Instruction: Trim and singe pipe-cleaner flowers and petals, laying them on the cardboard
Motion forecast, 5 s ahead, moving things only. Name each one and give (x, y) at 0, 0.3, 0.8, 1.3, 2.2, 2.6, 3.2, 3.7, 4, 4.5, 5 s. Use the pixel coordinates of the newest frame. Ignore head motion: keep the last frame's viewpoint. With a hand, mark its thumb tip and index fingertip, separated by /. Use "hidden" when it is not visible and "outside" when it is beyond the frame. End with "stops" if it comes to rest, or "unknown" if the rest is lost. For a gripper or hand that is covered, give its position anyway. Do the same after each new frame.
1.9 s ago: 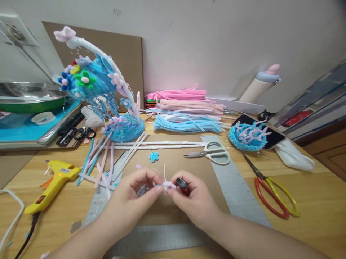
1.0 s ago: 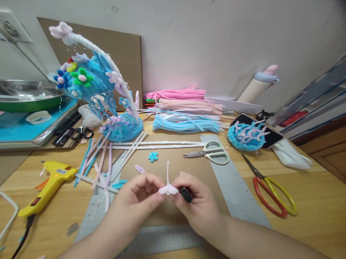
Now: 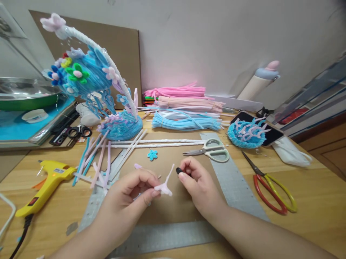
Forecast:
red and black lighter: (181, 173) (181, 171) (182, 172) (181, 173) (179, 180) (178, 182) (179, 188) (178, 190) (180, 186) (179, 188) (178, 189)
pale pink pipe-cleaner flower: (163, 189) (164, 190) (164, 191) (164, 193) (164, 193) (164, 193) (164, 194) (163, 194) (162, 194) (160, 196) (159, 194)
left hand: (159, 187)/(158, 191) (159, 189)/(158, 194) (159, 188)/(159, 193) (160, 190)/(160, 195) (160, 189)/(159, 195) (160, 189)/(159, 195) (160, 189)/(157, 194) (159, 189)/(157, 195) (159, 190)/(155, 193) (163, 195)/(160, 190) (162, 191)/(159, 187)
right hand: (177, 174)/(182, 173) (176, 173)/(182, 173) (179, 170)/(183, 174) (177, 173)/(181, 177) (174, 181)/(177, 181) (173, 184)/(176, 184) (171, 191)/(175, 189) (170, 194)/(175, 192) (173, 189)/(177, 187) (171, 197)/(177, 188) (171, 198)/(176, 189)

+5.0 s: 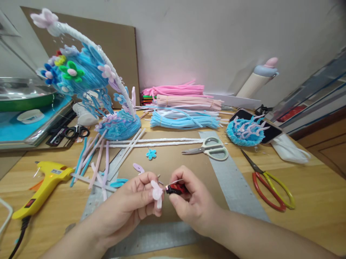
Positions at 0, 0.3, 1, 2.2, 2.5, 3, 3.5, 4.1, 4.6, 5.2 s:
red and black lighter: (176, 189) (176, 189) (180, 181) (196, 159) (195, 157) (185, 162) (179, 165) (177, 168) (178, 168) (176, 171)
pale pink pipe-cleaner flower: (157, 194) (157, 192) (160, 197) (165, 157) (165, 151) stops
lilac pipe-cleaner petal with wire stem: (138, 168) (138, 168) (138, 168) (138, 168) (138, 168) (138, 168) (138, 168) (138, 164) (140, 168) (142, 158)
left hand: (160, 191)/(158, 186) (160, 189)/(157, 185) (155, 191)/(153, 194) (174, 170)/(173, 159) (175, 173)/(174, 161) (130, 164)/(134, 165) (135, 166)/(140, 166) (139, 163)/(138, 166) (136, 164)/(138, 163) (141, 172)/(142, 178)
right hand: (170, 197)/(174, 188) (168, 199)/(173, 189) (174, 184)/(177, 180) (195, 154)/(194, 159) (194, 155)/(193, 159) (183, 159)/(185, 164) (176, 163)/(179, 167) (175, 166)/(177, 170) (176, 166)/(178, 170) (170, 174)/(173, 173)

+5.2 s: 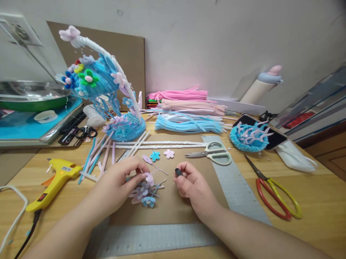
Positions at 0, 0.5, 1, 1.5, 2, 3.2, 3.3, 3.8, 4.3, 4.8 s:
red and black lighter: (180, 173) (184, 191) (190, 187) (183, 178) (183, 177) (182, 186) (182, 186) (180, 188) (182, 188) (184, 186)
lilac pipe-cleaner flower: (149, 178) (166, 186) (168, 179) (161, 182) (164, 188) (166, 193) (166, 193) (166, 194) (166, 198) (165, 199)
left hand: (146, 172)/(147, 178) (159, 184)/(162, 185) (173, 186)/(166, 188) (164, 185)/(159, 182) (163, 188)/(162, 189) (164, 193)/(164, 198) (165, 193)/(164, 198) (165, 192)/(164, 197) (163, 194)/(164, 200) (168, 196)/(165, 198)
right hand: (174, 175)/(177, 174) (165, 193)/(171, 191) (172, 182)/(178, 188) (182, 178)/(178, 183) (176, 179)/(181, 179) (174, 190)/(176, 187) (174, 189)/(177, 186) (172, 195)/(175, 191) (174, 192)/(178, 189) (177, 191)/(180, 186)

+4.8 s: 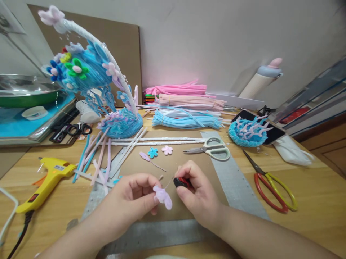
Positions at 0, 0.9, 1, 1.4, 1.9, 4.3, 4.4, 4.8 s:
red and black lighter: (182, 183) (179, 190) (181, 185) (183, 172) (181, 173) (173, 177) stops
lilac pipe-cleaner flower: (163, 196) (164, 198) (162, 196) (133, 157) (137, 156) stops
left hand: (166, 194)/(162, 196) (170, 198)/(163, 199) (166, 193)/(161, 196) (131, 157)/(130, 160) (128, 160)/(130, 162) (132, 157)/(129, 154) (130, 156)/(128, 153) (105, 148)/(99, 149)
right hand: (176, 188)/(179, 183) (170, 197)/(176, 190) (173, 188)/(178, 186) (184, 167)/(184, 174) (182, 169)/(181, 175) (169, 180)/(172, 173) stops

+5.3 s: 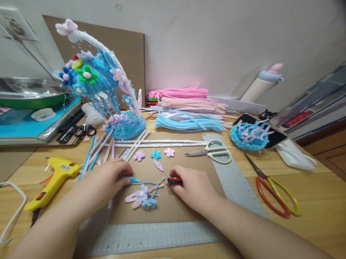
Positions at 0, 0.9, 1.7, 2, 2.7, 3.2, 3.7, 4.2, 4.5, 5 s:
red and black lighter: (175, 181) (184, 180) (174, 201) (182, 195) (188, 187) (188, 185) (193, 170) (186, 170) (183, 173) (183, 173)
pale lavender-blue pipe-cleaner flower: (142, 193) (143, 195) (145, 202) (152, 193) (158, 180) (159, 182) (158, 179) (160, 181) (161, 181) (163, 183)
lilac pipe-cleaner petal with wire stem: (158, 165) (173, 182) stops
left hand: (128, 178)/(131, 179) (142, 188)/(145, 194) (147, 190)/(143, 202) (158, 180)/(153, 184) (159, 179)/(153, 179) (162, 180)/(152, 181) (153, 176)/(149, 178) (155, 178)/(151, 181) (158, 179)/(153, 181) (157, 179)/(154, 183)
right hand: (176, 182)/(172, 179) (187, 185)/(182, 184) (172, 203)/(166, 202) (172, 193)/(169, 199) (174, 181)/(171, 185) (177, 182)/(171, 183) (185, 176)/(182, 170) (182, 172)/(184, 179) (178, 175)/(182, 182) (178, 176)/(182, 184)

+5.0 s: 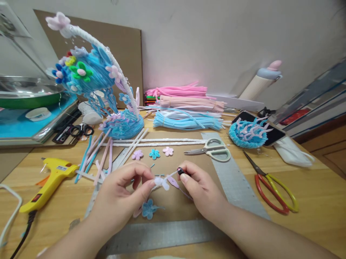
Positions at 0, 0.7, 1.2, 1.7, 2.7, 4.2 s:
red and black lighter: (182, 172) (180, 182) (180, 182) (181, 183) (182, 183) (186, 177)
right hand: (177, 175)/(181, 183) (174, 185)/(176, 190) (171, 186)/(175, 191) (175, 188)/(177, 192) (176, 188)/(180, 192) (182, 180)/(185, 188)

